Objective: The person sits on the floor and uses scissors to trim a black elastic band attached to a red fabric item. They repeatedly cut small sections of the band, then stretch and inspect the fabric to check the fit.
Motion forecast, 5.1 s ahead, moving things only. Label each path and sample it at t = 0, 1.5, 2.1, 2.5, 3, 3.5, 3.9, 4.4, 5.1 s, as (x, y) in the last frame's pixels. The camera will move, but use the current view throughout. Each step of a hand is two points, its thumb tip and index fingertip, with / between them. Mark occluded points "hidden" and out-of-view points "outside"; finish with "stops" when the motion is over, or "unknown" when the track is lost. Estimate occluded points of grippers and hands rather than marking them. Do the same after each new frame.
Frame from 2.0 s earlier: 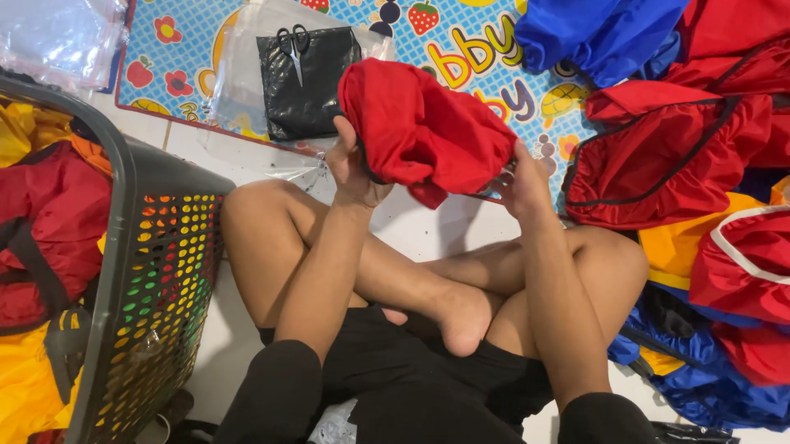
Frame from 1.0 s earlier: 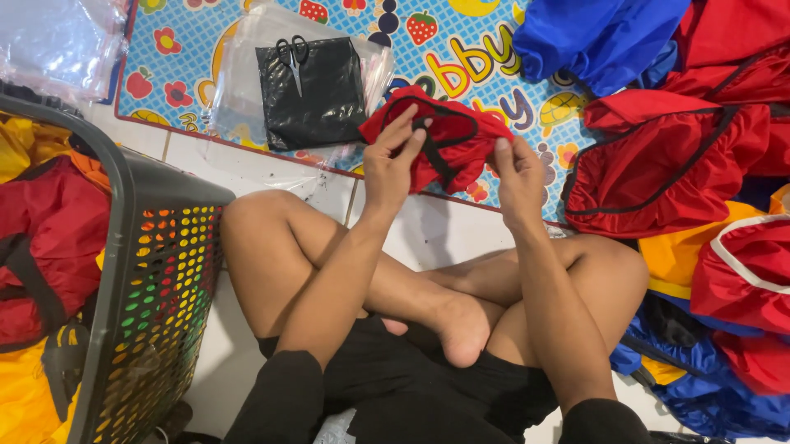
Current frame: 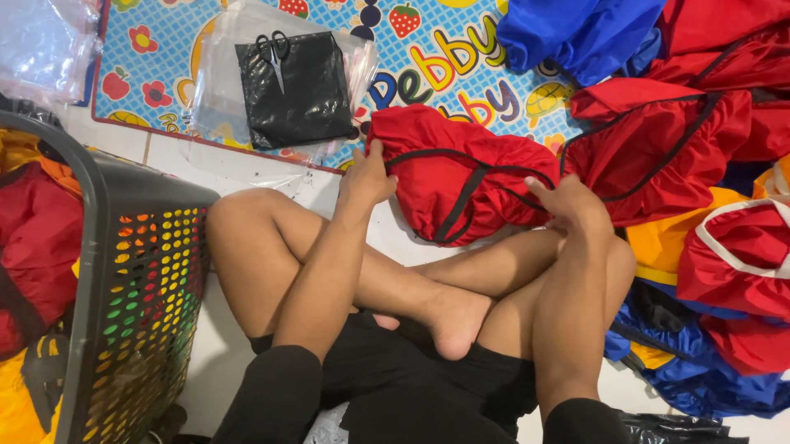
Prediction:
red fabric cover with black elastic trim: (463, 173) (498, 180) (493, 138) (448, 127) (435, 130) (453, 134) (466, 138) (440, 143) (405, 129)
left hand: (396, 178)/(379, 145) (294, 154)/(306, 122) (257, 133)/(276, 81) (275, 181)/(319, 149) (359, 156)/(342, 132) (321, 131)/(329, 130) (302, 130)/(302, 124) (284, 66)/(285, 82) (426, 196)/(424, 199)
right hand: (521, 182)/(562, 193) (726, 200)/(736, 185) (726, 176)/(743, 181) (601, 204)/(595, 203) (507, 105)/(513, 91) (584, 126)/(590, 119) (647, 163)/(654, 166) (618, 128)/(617, 141) (441, 168)/(437, 153)

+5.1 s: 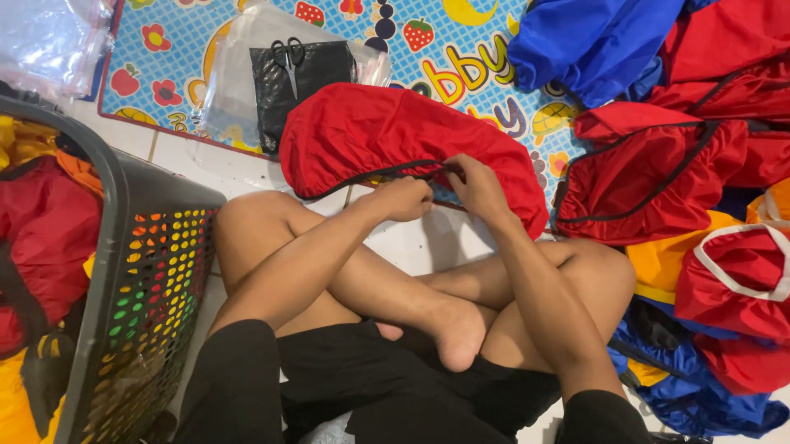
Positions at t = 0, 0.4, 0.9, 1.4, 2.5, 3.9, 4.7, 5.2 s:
red fabric cover with black elastic trim: (413, 138) (388, 153) (386, 148) (389, 149) (389, 147) (393, 154) (424, 167) (438, 189)
left hand: (432, 205)/(429, 208) (447, 165)/(443, 168) (435, 165)/(433, 159) (440, 171)/(443, 164) (444, 174)/(444, 168) (408, 154)/(411, 145) (397, 164)/(404, 149) (417, 176)/(424, 162)
right hand: (447, 178)/(443, 164) (454, 179)/(452, 157) (463, 176)/(457, 160) (456, 176)/(455, 165) (451, 179)/(453, 165) (485, 195)/(480, 165) (573, 176)/(572, 175) (586, 176)/(576, 180)

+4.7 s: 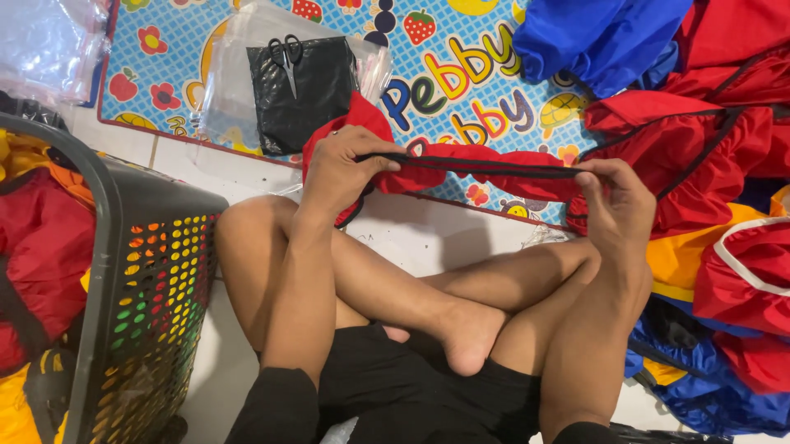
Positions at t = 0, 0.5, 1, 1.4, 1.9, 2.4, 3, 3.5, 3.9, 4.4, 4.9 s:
red fabric cover with black elastic trim: (426, 164) (441, 186) (435, 176) (445, 138) (431, 133) (421, 134) (423, 133) (422, 137) (418, 133) (420, 123) (421, 124)
left hand: (397, 162)/(404, 146) (419, 174)/(425, 159) (417, 170)/(424, 161) (425, 151)/(430, 142) (426, 152)/(429, 149) (423, 192)/(433, 179) (432, 191)/(445, 181) (432, 191)/(440, 185) (434, 183)/(441, 182) (428, 166)/(433, 164) (429, 169)/(433, 165)
right hand: (583, 170)/(582, 169) (597, 170)/(587, 173) (571, 244)/(561, 248) (585, 174)/(587, 171) (569, 159)/(568, 152) (537, 166)/(538, 163) (464, 138)/(481, 102) (542, 135)/(566, 114) (465, 141)/(469, 106) (524, 186)/(527, 172) (526, 180)/(527, 175)

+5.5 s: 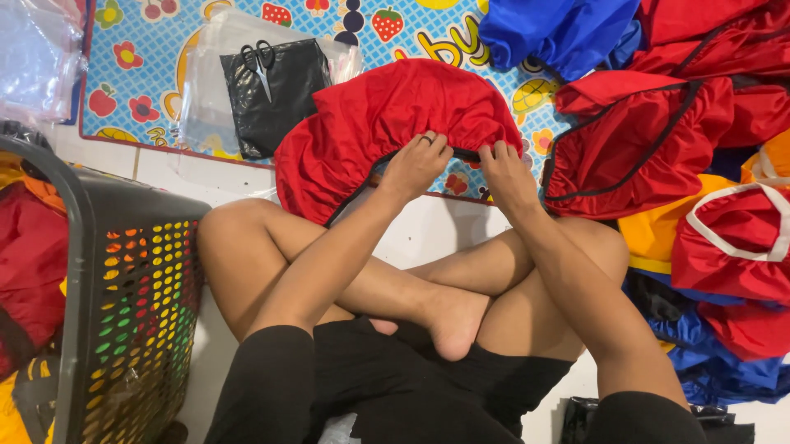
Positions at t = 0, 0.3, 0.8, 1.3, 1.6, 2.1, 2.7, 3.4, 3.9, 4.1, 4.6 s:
left hand: (439, 155)/(442, 153) (442, 155)/(452, 150) (440, 157)/(454, 150) (458, 163)/(467, 157) (460, 160)/(466, 158) (468, 166)/(479, 163) (487, 161)/(487, 166) (493, 168)/(498, 169) (492, 174)/(487, 177) (472, 148)/(479, 149) (296, 173)/(283, 183)
right hand: (488, 165)/(490, 155) (480, 159)/(482, 156) (479, 164)/(483, 159) (488, 168)/(488, 165) (507, 177)/(512, 168) (504, 172)/(512, 176) (514, 151)/(515, 144) (529, 133)/(525, 126) (524, 124)/(524, 119) (478, 145)/(473, 131) (440, 163)/(422, 144)

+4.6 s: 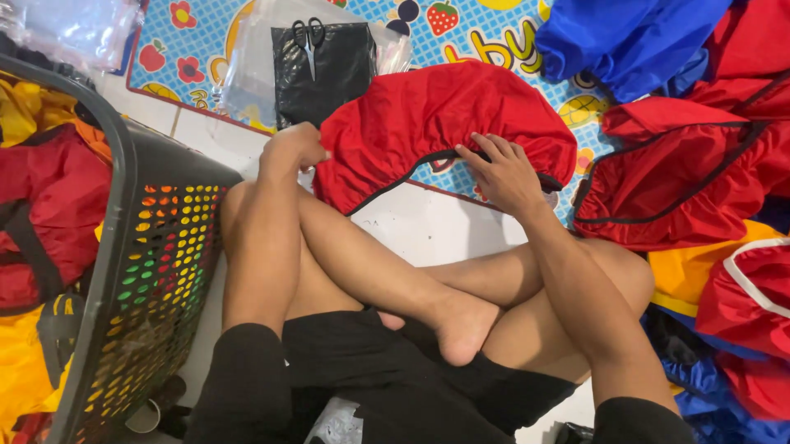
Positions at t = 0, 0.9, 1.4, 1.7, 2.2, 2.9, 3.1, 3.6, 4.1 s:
red fabric cover with black elastic trim: (442, 118) (445, 84) (444, 81) (453, 85) (453, 85) (452, 84) (448, 81) (446, 80) (437, 81)
left hand: (328, 156)/(314, 164) (315, 65)/(303, 99) (305, 54)/(298, 59) (407, 127)/(413, 126) (416, 124)/(418, 126) (420, 124)/(421, 118) (424, 125)/(420, 122) (268, 103)/(286, 104) (313, 83)/(296, 84)
right hand: (473, 168)/(458, 146) (427, 138)/(425, 119) (445, 124)/(438, 116) (439, 134)/(438, 124) (444, 134)/(445, 130) (434, 131)/(432, 124) (430, 125)/(427, 123) (417, 129)/(419, 129) (408, 122)/(408, 125)

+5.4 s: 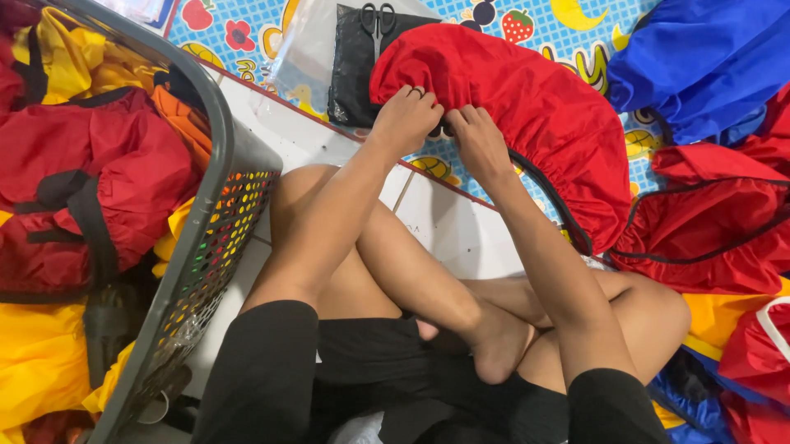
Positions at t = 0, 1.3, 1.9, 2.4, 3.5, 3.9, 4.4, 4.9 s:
red fabric cover with black elastic trim: (525, 105) (520, 100) (513, 96) (521, 107) (549, 109) (577, 113) (588, 132) (553, 114)
left hand: (421, 133)/(431, 114) (372, 84)/(361, 92) (370, 105)/(360, 100) (382, 115)/(363, 100) (438, 81)/(430, 75) (557, 150)/(561, 148) (522, 171)/(519, 174) (494, 160)/(496, 164)
right hand: (451, 125)/(455, 125) (411, 111)/(405, 105) (397, 121)/(395, 116) (406, 129)/(402, 103) (510, 81)/(521, 44) (574, 134)/(562, 149) (605, 160)/(594, 169) (614, 161)/(621, 159)

